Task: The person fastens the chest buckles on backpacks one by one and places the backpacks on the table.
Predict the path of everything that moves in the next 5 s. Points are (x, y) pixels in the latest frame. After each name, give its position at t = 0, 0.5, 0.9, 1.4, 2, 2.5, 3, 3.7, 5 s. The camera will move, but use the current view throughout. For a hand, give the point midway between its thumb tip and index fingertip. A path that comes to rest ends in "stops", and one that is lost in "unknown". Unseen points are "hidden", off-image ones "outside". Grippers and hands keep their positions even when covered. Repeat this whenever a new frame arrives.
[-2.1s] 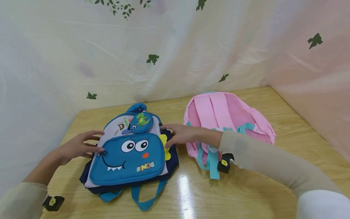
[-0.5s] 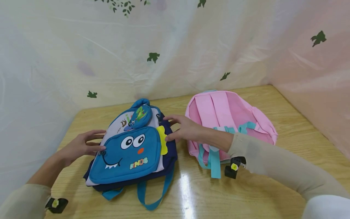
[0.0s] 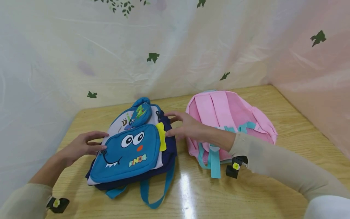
blue dinosaur backpack: (133, 147) (136, 144) (136, 144) (137, 144) (137, 143) (137, 143) (138, 141) (137, 138) (135, 129)
left hand: (109, 140) (110, 138) (117, 138) (124, 137) (129, 134) (131, 133) (132, 130) (134, 118) (126, 99)
right hand: (165, 123) (164, 115) (165, 112) (166, 113) (166, 113) (165, 111) (164, 105) (161, 98) (150, 83)

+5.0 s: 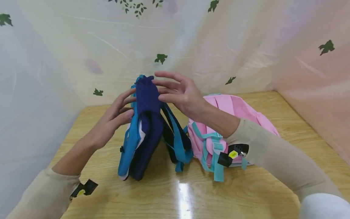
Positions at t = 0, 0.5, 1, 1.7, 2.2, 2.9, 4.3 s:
blue dinosaur backpack: (143, 128) (137, 125) (125, 126) (120, 126) (116, 125) (114, 125) (115, 134)
left hand: (136, 98) (123, 85) (113, 85) (105, 91) (94, 91) (81, 97) (74, 110)
right hand: (160, 84) (150, 85) (141, 95) (158, 98) (173, 105) (168, 127) (168, 129)

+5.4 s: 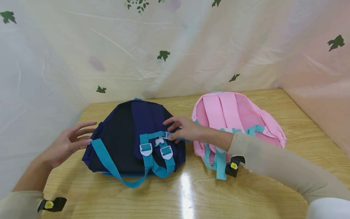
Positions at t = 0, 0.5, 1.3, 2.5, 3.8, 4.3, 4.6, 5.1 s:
left hand: (94, 131) (99, 135) (107, 134) (156, 138) (143, 148) (137, 151) (132, 148) (130, 147)
right hand: (166, 131) (164, 132) (166, 131) (161, 126) (159, 136) (155, 145) stops

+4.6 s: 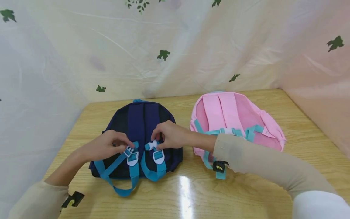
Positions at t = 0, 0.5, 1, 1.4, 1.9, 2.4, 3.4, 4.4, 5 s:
left hand: (132, 148) (129, 146) (118, 143) (118, 139) (127, 136) (132, 136) (129, 136) (131, 137) (132, 138)
right hand: (155, 146) (155, 147) (161, 142) (163, 132) (157, 132) (154, 134) (153, 139) stops

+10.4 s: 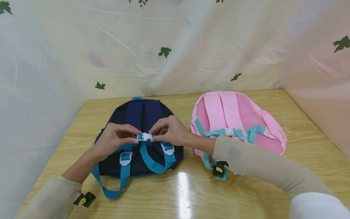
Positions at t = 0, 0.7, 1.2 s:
right hand: (151, 137) (151, 137) (158, 139)

